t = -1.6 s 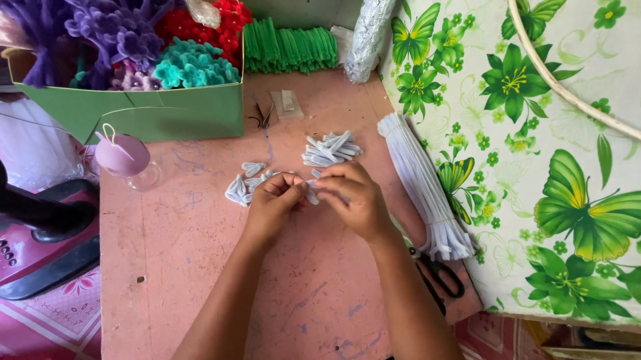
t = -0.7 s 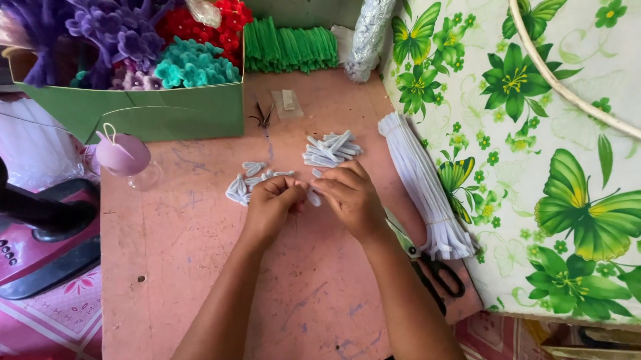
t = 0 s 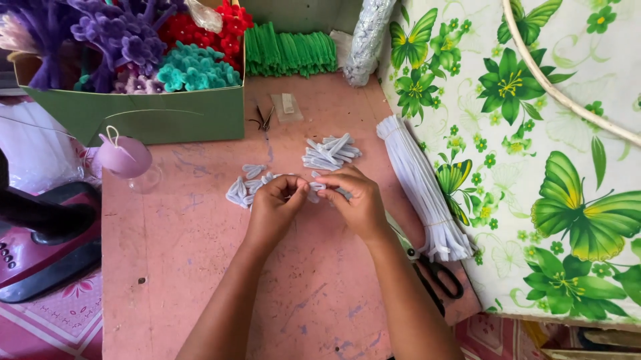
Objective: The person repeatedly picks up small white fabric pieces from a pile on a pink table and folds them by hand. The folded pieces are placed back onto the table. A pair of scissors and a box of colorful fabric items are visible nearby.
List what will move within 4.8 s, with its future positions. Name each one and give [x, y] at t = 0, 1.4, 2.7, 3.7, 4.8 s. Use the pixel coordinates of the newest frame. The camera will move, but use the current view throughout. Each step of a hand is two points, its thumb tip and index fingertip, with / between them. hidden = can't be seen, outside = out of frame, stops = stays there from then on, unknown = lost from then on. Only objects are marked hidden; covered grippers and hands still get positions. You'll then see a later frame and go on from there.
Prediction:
short white pipe cleaner piece: [314, 189] [309, 178] [304, 176] [276, 180] [276, 180]
short white pipe cleaner piece: hidden hidden hidden [321, 179] [334, 176]
left hand: [307, 187]/[308, 189] [314, 182]/[312, 189] [314, 187]/[302, 171] [335, 213]/[327, 217] [324, 197]/[326, 196]
right hand: [315, 191]/[315, 177] [312, 187]/[313, 180] [318, 180]/[315, 177] [325, 181]/[331, 168] [336, 172]/[349, 151]

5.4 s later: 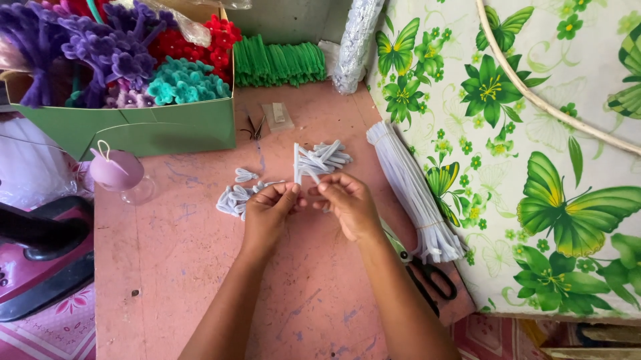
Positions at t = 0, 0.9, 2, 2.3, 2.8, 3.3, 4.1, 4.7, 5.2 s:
short white pipe cleaner piece: [298, 172] [314, 183] [311, 180] [310, 186] [312, 186] [317, 184] [319, 181] [312, 182] [321, 186]
left hand: [297, 186]/[299, 191] [307, 201]/[306, 199] [313, 196]/[312, 197] [309, 197]/[314, 206] [301, 189]/[303, 198] [306, 195]/[305, 199] [304, 192]/[303, 196] [300, 192]/[303, 198] [311, 196]/[309, 194]
right hand: [321, 185]/[322, 181] [317, 196]/[318, 179] [312, 195]/[323, 165] [309, 202]/[305, 188] [315, 196]/[304, 193] [310, 204]/[307, 196] [312, 191]/[308, 189] [310, 195]/[304, 189] [307, 192]/[312, 195]

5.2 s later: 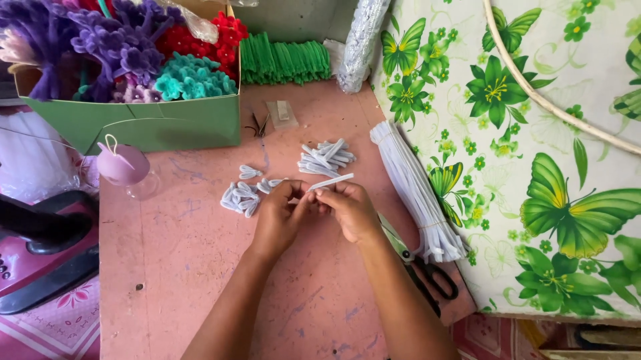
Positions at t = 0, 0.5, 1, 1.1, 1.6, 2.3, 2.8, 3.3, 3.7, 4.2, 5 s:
short white pipe cleaner piece: [325, 184] [320, 180] [324, 182] [321, 188] [317, 192] [311, 200] [313, 199] [313, 191] [315, 196] [311, 189] [307, 181]
left hand: [316, 194]/[313, 192] [310, 190]/[311, 196] [320, 199]/[318, 202] [318, 196]/[317, 196] [314, 192]/[311, 193] [302, 192]/[303, 198] [303, 193]/[302, 197] [302, 190]/[302, 196] [310, 193]/[307, 194] [303, 188]/[304, 190] [299, 186]/[297, 183]
right hand: [312, 190]/[316, 193] [311, 193]/[311, 183] [322, 180]/[330, 174] [324, 180]/[330, 174] [324, 193]/[319, 185] [314, 192]/[309, 189] [315, 189]/[310, 191] [325, 185]/[318, 174] [317, 189]/[316, 189] [313, 195]/[314, 180] [307, 190]/[306, 180]

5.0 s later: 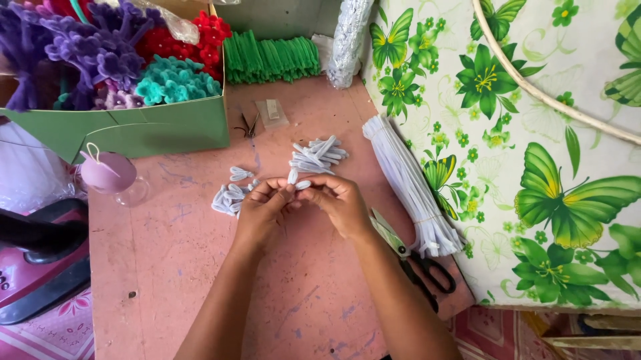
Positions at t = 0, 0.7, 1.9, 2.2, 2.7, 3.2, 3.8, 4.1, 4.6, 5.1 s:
short white pipe cleaner piece: [297, 181] [301, 181] [287, 182] [288, 181] [291, 181] [253, 185] [244, 183] stops
short white pipe cleaner piece: hidden hidden hidden hidden hidden [328, 173] [289, 176] [315, 185] [315, 178] [300, 170]
left hand: [290, 186]/[288, 183] [308, 192]/[294, 178] [293, 183]/[292, 192] [297, 187]/[292, 181] [275, 174]/[285, 174] [248, 189]/[248, 167] [297, 186]/[296, 185] [312, 198]/[308, 194] [305, 197]/[303, 194] [295, 186]/[295, 189]
right hand: [297, 191]/[296, 180] [301, 187]/[301, 188] [298, 193]/[296, 190] [304, 188]/[301, 190] [304, 187]/[303, 185] [326, 178]/[328, 171] [301, 196]/[299, 188] [314, 181]/[319, 167] [334, 166]/[335, 162] [300, 191]/[301, 186]

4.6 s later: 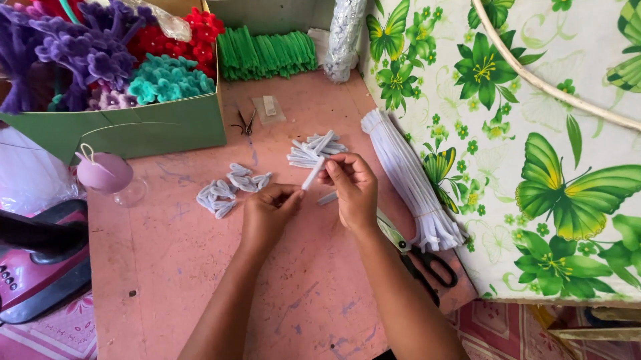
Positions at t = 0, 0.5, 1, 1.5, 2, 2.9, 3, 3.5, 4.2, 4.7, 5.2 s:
short white pipe cleaner piece: [312, 175] [297, 168] [305, 180] [302, 180] [300, 176] [308, 176] [308, 174] [304, 173] [308, 182] [306, 191] [302, 201]
left hand: [303, 195]/[301, 191] [293, 184]/[293, 186] [293, 189]/[292, 194] [291, 186]/[293, 196] [287, 184]/[289, 192] [295, 187]/[293, 187] [293, 184]/[292, 188] [292, 182]/[291, 191] [301, 188]/[299, 190] [302, 190]/[298, 192] [290, 198]/[288, 199]
right hand: [331, 162]/[332, 158] [297, 188]/[299, 183] [300, 190]/[311, 182] [300, 187]/[296, 185] [299, 189]/[302, 177] [299, 182]/[299, 188] [302, 182]/[300, 187] [299, 186]/[297, 179] [315, 174]/[320, 167] [308, 191]/[299, 183] [306, 199]/[299, 196]

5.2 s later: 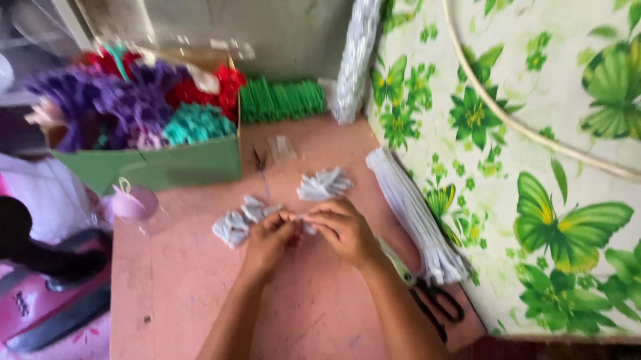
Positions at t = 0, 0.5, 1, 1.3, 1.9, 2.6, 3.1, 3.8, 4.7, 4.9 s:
short white pipe cleaner piece: [307, 225] [308, 216] [305, 224] [307, 217] [307, 215] [307, 203] [297, 206] [293, 207] stops
left hand: [296, 222]/[295, 223] [304, 221]/[305, 218] [294, 217]/[294, 221] [306, 218]/[305, 220] [298, 215]/[299, 217] [300, 210]/[297, 208] [297, 212]/[296, 210] [295, 205]/[294, 207] [302, 209]/[298, 205] [292, 204]/[291, 201]
right hand: [312, 223]/[305, 219] [310, 212]/[310, 216] [304, 218]/[299, 211] [308, 215]/[307, 218] [307, 214]/[304, 205] [301, 207]/[303, 203] [305, 209]/[301, 204] stops

